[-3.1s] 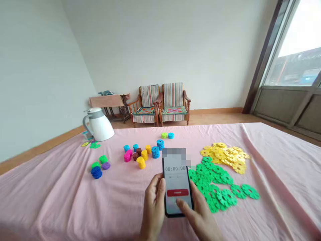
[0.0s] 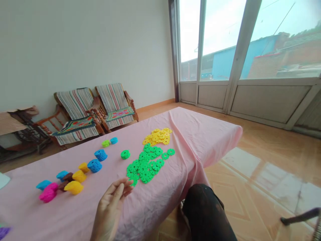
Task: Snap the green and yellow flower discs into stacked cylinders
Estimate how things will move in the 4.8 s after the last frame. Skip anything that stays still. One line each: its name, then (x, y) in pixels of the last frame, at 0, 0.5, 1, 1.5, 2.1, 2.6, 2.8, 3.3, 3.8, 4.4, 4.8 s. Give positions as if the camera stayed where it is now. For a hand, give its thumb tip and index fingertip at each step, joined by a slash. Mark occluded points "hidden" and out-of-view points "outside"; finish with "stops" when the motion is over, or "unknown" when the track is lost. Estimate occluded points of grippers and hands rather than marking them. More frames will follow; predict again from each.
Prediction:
green flower disc: hidden hidden hidden hidden hidden hidden hidden (131, 168) (125, 149) (122, 155) (122, 155)
left hand: (124, 186)/(126, 181) (120, 191)/(124, 186) (114, 175)/(117, 168) (120, 160)/(119, 152) (120, 161)/(118, 153) (120, 163)/(119, 150) (120, 162)/(119, 150) (123, 160)/(118, 151) (107, 167)/(112, 159) (109, 165)/(114, 162) (109, 167)/(114, 163)

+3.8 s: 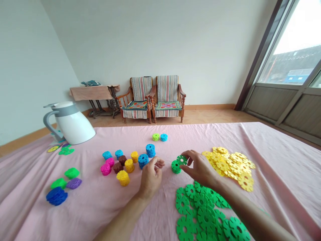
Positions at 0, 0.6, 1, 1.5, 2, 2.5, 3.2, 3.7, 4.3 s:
green flower disc: (182, 160) (176, 164) (176, 164) (176, 164) hidden hidden hidden hidden hidden
green flower disc: (183, 204) (183, 204) (183, 205) (182, 187) (177, 162) stops
left hand: (157, 171)/(165, 164) (160, 169)/(165, 167) (159, 170)/(165, 169) (160, 169)/(165, 166) (166, 168)/(169, 167) (166, 169)/(171, 166) stops
right hand: (182, 165)/(181, 158) (180, 168)/(180, 163) (196, 214)/(179, 205) (186, 185)/(180, 181) (179, 160)/(178, 158) (185, 161)/(181, 160) (201, 174)/(193, 171) (212, 192)/(194, 184) (202, 188)/(192, 177)

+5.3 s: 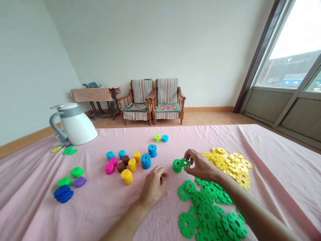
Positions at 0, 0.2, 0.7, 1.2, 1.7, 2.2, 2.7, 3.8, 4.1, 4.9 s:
green flower disc: (185, 163) (180, 162) (177, 163) (177, 162) (177, 162) hidden hidden hidden hidden hidden
green flower disc: (190, 187) (190, 187) (190, 187) (190, 187) (190, 187) (181, 163) (177, 162) (177, 162) hidden hidden
green flower disc: (184, 193) (184, 193) (184, 193) (184, 193) (184, 193) (184, 193) (184, 193) (184, 182) (179, 160) (179, 161)
left hand: (160, 183)/(168, 180) (160, 182)/(168, 179) (160, 183)/(168, 179) (161, 180)/(168, 179) (160, 180)/(169, 179) (161, 182)/(168, 180) (159, 183)/(168, 180) (160, 180)/(168, 180) (160, 182)/(168, 180) (183, 211)/(184, 194)
right hand: (188, 168)/(187, 161) (182, 167)/(182, 159) (181, 168)/(178, 158) (198, 194)/(189, 184) (196, 194)/(190, 187) (184, 167)/(181, 161) (180, 167)/(177, 161) (188, 180)/(187, 179) (181, 157)/(183, 158) (216, 152)/(216, 156)

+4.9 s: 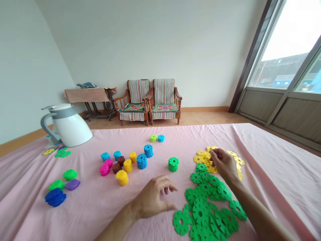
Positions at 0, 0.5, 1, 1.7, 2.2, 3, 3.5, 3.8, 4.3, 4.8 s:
stack of green flower discs: (174, 165) (174, 165) (174, 165) (174, 165) (174, 165) (174, 165) (173, 164) (171, 161) (165, 156) (164, 153)
green flower disc: (182, 222) (183, 217) (169, 168) (174, 160) (174, 160) (174, 160) (173, 161) (171, 158) (165, 152) (164, 150)
left hand: (177, 209)/(178, 193) (182, 233)/(185, 214) (167, 175)/(169, 168) (171, 167)/(169, 161) (174, 170)/(168, 172) (170, 171)/(168, 172) (170, 178)/(175, 178) (169, 175)/(173, 172) (162, 167)/(164, 162) (161, 166)/(164, 160)
right hand: (210, 151)/(210, 154) (221, 149)/(219, 152) (220, 149)/(218, 153) (213, 151)/(211, 154) (187, 167)/(185, 169) (187, 168)/(182, 170) (188, 173)/(180, 175) (186, 170)/(178, 172) (178, 163)/(171, 163) (178, 160)/(171, 158)

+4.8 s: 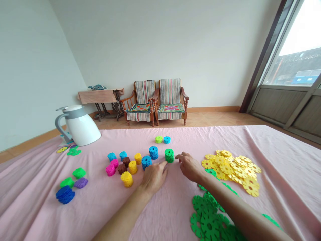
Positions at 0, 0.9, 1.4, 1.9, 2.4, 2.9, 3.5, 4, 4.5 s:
pile of green flower discs: (210, 218) (215, 210) (185, 201) (184, 209) stops
green flower disc: hidden hidden hidden hidden (175, 175) (169, 179) hidden hidden hidden
green flower disc: hidden hidden hidden hidden hidden (178, 180) (169, 177) stops
left hand: (167, 169)/(169, 163) outside/(226, 220) (173, 192)/(178, 188) (177, 199)/(181, 191) (161, 188)/(172, 188) (166, 185)/(167, 168) (165, 185)/(165, 163) stops
right hand: (185, 164)/(177, 161) (237, 228)/(221, 194) (202, 196)/(190, 187) unknown

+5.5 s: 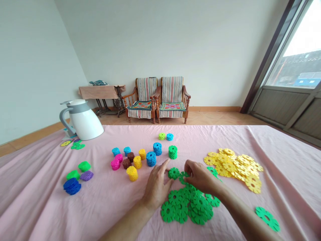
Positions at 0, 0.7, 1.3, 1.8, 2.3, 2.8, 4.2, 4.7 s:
green flower disc: (184, 177) (174, 172) (173, 173) (173, 172) (173, 172) hidden hidden hidden
green flower disc: hidden hidden (190, 164) (191, 165) (186, 165) (173, 171) hidden hidden
left hand: (170, 179)/(170, 159) (170, 180)/(169, 159) (167, 179)/(168, 159) (172, 180)/(169, 158) (172, 180)/(170, 156) (171, 180)/(170, 157) (172, 180)/(169, 157) (169, 179)/(169, 172)
right hand: (188, 178)/(187, 174) (184, 168)/(181, 168) (183, 174)/(179, 175) (192, 168)/(190, 162) (188, 163)/(189, 164) (178, 167)/(177, 168) (179, 168)/(180, 168) (186, 169)/(181, 170)

